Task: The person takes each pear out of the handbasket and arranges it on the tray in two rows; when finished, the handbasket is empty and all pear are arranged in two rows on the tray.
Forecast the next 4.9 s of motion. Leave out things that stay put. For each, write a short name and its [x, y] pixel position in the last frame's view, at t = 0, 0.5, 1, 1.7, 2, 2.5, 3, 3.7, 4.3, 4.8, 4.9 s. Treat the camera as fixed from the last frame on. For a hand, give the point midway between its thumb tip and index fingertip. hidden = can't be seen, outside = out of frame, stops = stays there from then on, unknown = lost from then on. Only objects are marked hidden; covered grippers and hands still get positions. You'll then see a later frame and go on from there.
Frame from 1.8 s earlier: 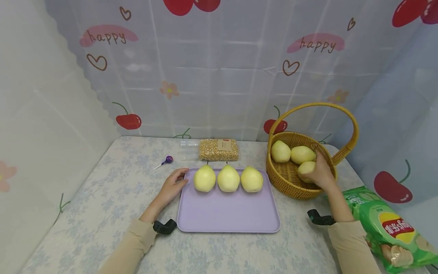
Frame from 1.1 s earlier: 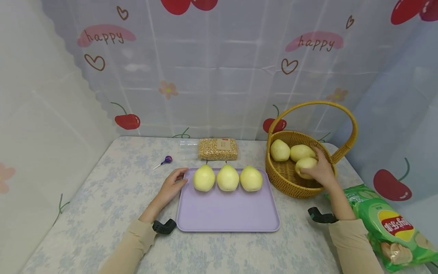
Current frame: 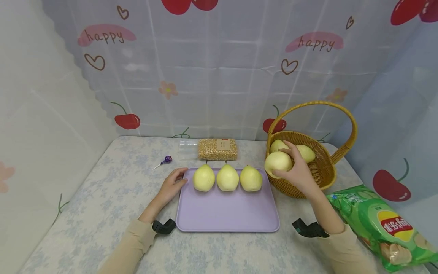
pale yellow pear: [278, 164] [252, 181] [224, 199] [205, 211] [203, 212] [200, 212] stops
right hand: [280, 155] [252, 173] [221, 192] [201, 204] [199, 206] [198, 205] [197, 206] [213, 182] [251, 148] [279, 135] [281, 133]

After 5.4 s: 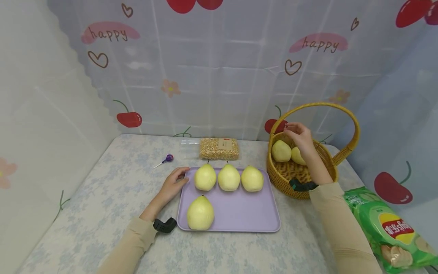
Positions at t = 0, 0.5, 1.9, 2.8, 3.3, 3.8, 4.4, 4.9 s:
pale yellow pear: [281, 151] [281, 151] [281, 151] [281, 153] [281, 155] [284, 145] [291, 143] [286, 150]
right hand: [286, 127] [287, 129] [285, 136] [280, 146] [279, 147] [284, 137] [293, 133] [289, 139]

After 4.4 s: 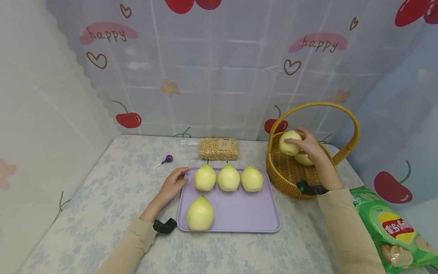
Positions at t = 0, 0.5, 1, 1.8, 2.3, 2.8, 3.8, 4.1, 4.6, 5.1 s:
pale yellow pear: [290, 143] [286, 150] [267, 168] [238, 201] [232, 210] stops
right hand: [293, 133] [289, 139] [267, 158] [236, 192] [229, 200] [229, 200] [232, 199] [232, 198] [235, 193] [248, 174]

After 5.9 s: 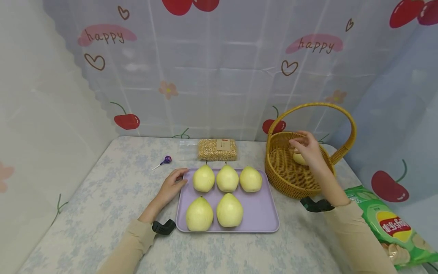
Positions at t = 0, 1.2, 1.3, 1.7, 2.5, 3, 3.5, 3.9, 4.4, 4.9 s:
right hand: [296, 134] [315, 134] [315, 136] [315, 136] [311, 139] [306, 142] [305, 144] [299, 148] [299, 146] [294, 153]

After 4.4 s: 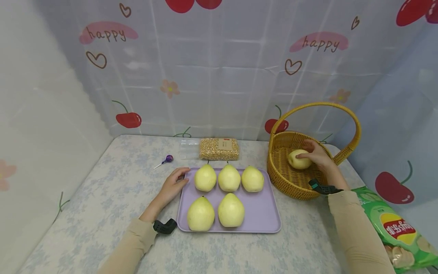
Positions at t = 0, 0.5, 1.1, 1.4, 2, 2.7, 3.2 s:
pale yellow pear: [300, 159] [299, 161] [300, 151] [299, 150] [285, 166] [266, 207] [262, 213]
right hand: [302, 147] [297, 153] [300, 141] [299, 140] [284, 158] [263, 200] [257, 206]

